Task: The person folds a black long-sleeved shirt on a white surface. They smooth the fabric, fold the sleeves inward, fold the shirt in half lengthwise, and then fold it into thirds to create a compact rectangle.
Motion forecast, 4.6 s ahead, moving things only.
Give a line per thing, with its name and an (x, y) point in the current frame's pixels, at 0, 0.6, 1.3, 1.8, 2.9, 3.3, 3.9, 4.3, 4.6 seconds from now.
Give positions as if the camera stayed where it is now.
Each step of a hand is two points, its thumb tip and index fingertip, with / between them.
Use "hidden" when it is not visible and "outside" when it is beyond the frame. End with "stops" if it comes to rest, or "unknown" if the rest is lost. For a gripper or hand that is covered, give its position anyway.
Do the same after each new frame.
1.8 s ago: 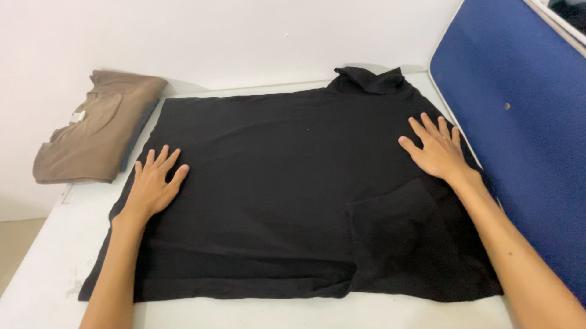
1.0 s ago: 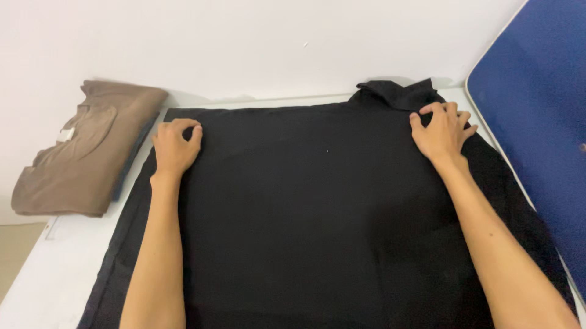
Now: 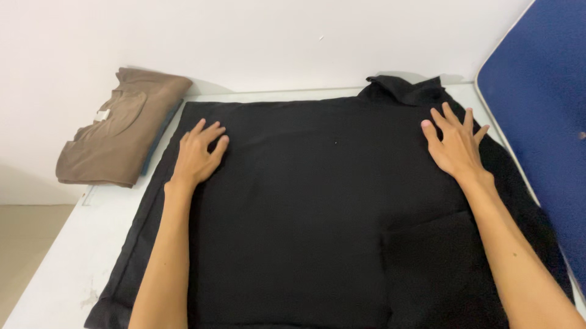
left hand: (225, 140)/(221, 129) (266, 153)/(253, 131) (302, 158)/(297, 135) (243, 134)/(233, 119) (261, 120)/(243, 104) (291, 144)/(284, 124) (293, 150)/(286, 129) (189, 133)/(180, 121) (191, 129)/(189, 121)
right hand: (425, 123)/(434, 110) (410, 139)/(420, 120) (394, 139)/(403, 118) (393, 141)/(403, 118) (390, 141)/(401, 119) (350, 165)/(351, 139) (343, 156)/(349, 130) (431, 142)/(440, 121) (420, 143)/(434, 121)

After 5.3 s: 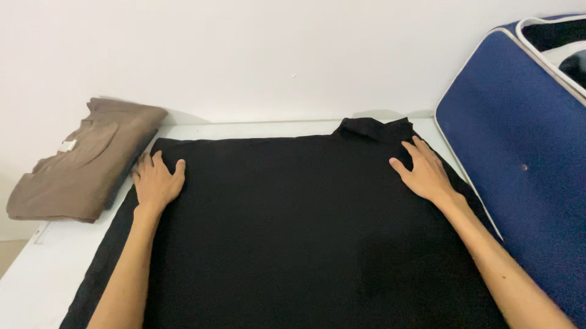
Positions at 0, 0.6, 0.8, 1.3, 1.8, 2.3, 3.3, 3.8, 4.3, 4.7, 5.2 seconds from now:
black shirt: (295, 232) (294, 224) (294, 221) (290, 220) (294, 220) (290, 229) (318, 276) (319, 273) (314, 269) stops
left hand: (183, 162)/(155, 149) (174, 159)/(144, 133) (165, 165)/(138, 135) (159, 148)/(129, 132) (160, 142)/(145, 128) (137, 134)/(144, 128) (150, 204)/(139, 203) (155, 196)/(134, 178) (152, 193)/(152, 186) (155, 187)/(155, 183) (158, 183)/(159, 181)
right hand: (393, 160)/(407, 141) (375, 143)/(379, 116) (367, 142)/(377, 122) (378, 132)/(386, 125) (373, 142)/(384, 127) (388, 128)/(393, 121) (426, 213)/(425, 192) (423, 240)/(424, 214) (428, 207)/(435, 220) (446, 195)/(457, 180) (445, 200)/(447, 185)

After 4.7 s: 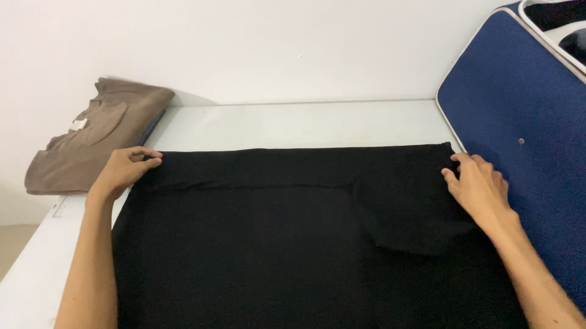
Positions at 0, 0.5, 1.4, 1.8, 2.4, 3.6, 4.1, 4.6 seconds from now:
left hand: (158, 162)/(158, 159) (160, 159)/(161, 157) (165, 171)/(164, 158) (155, 181)/(159, 151) (148, 185)/(158, 158) (153, 192)/(162, 166) stops
right hand: (446, 173)/(458, 158) (444, 178)/(448, 163) (434, 178)/(438, 168) (444, 171)/(442, 160) (463, 175)/(456, 157) (444, 191)/(441, 167) (443, 196)/(444, 172) (440, 194)/(440, 174)

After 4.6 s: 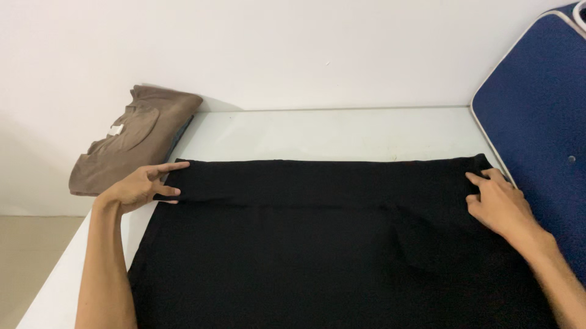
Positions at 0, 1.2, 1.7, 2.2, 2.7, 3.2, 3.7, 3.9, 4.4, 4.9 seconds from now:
black shirt: (335, 245) (338, 237) (337, 236) (340, 226) (337, 230) (337, 225) (339, 228) (340, 230) (336, 228) (336, 228)
left hand: (178, 196)/(187, 167) (176, 188)/(181, 163) (178, 188)/(184, 160) (180, 179)/(186, 143) (164, 173)/(185, 145) (168, 172)/(186, 145) (169, 181)/(179, 148) (179, 173)/(176, 150) (303, 173)/(298, 152) (212, 157)/(191, 142)
right hand: (476, 201)/(477, 178) (485, 189)/(491, 171) (483, 175)/(480, 151) (476, 159)/(480, 135) (496, 157)/(490, 138) (475, 165)/(482, 139) (481, 172)/(488, 146) (484, 167)/(494, 145) (368, 172)/(371, 152) (368, 171)/(370, 152)

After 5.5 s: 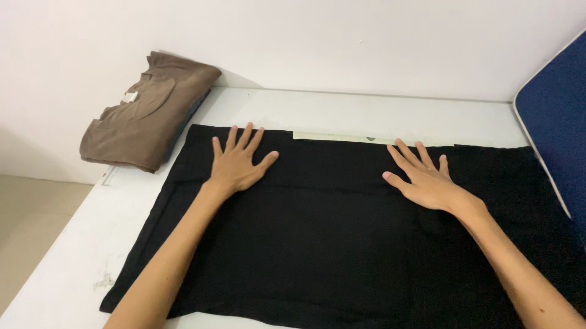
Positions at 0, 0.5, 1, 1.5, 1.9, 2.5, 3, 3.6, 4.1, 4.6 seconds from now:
black shirt: (353, 227) (353, 227) (353, 227) (353, 227) (349, 225) (339, 206) (334, 200) stops
left hand: (276, 156)/(260, 129) (240, 159)/(221, 126) (346, 165)/(338, 133) (328, 154)/(312, 127) (270, 138)/(245, 118) (267, 121)/(244, 101) (308, 133)/(295, 110) (350, 152)/(337, 119) stops
right hand: (386, 178)/(393, 149) (376, 188)/(394, 147) (391, 169)/(404, 145) (471, 167)/(495, 146) (467, 167)/(495, 146) (464, 157)/(494, 139) (441, 155)/(448, 131) (439, 145)/(452, 124) (450, 147)/(465, 129) (502, 157)/(508, 142)

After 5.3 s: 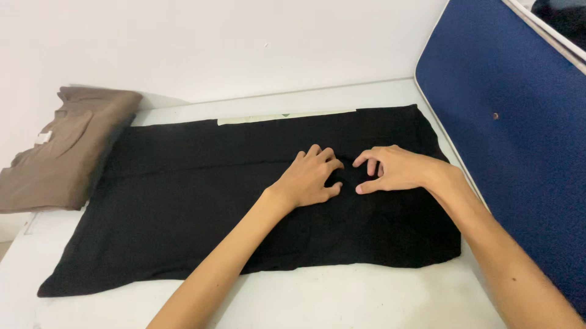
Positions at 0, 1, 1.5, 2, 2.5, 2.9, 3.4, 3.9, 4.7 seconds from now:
left hand: (338, 188)/(338, 169) (325, 190)/(330, 180) (334, 190)/(329, 182) (318, 141)/(314, 147) (316, 146)/(308, 154) (314, 132)/(306, 121) (318, 145)/(326, 127) (322, 149)/(319, 117) (321, 143)/(317, 117)
right hand: (359, 192)/(358, 167) (383, 190)/(374, 183) (398, 200)/(388, 184) (398, 123)/(395, 111) (390, 139)/(386, 134) (397, 130)/(395, 123) (391, 146)/(390, 138) (398, 143)/(390, 120) (398, 140)/(394, 108)

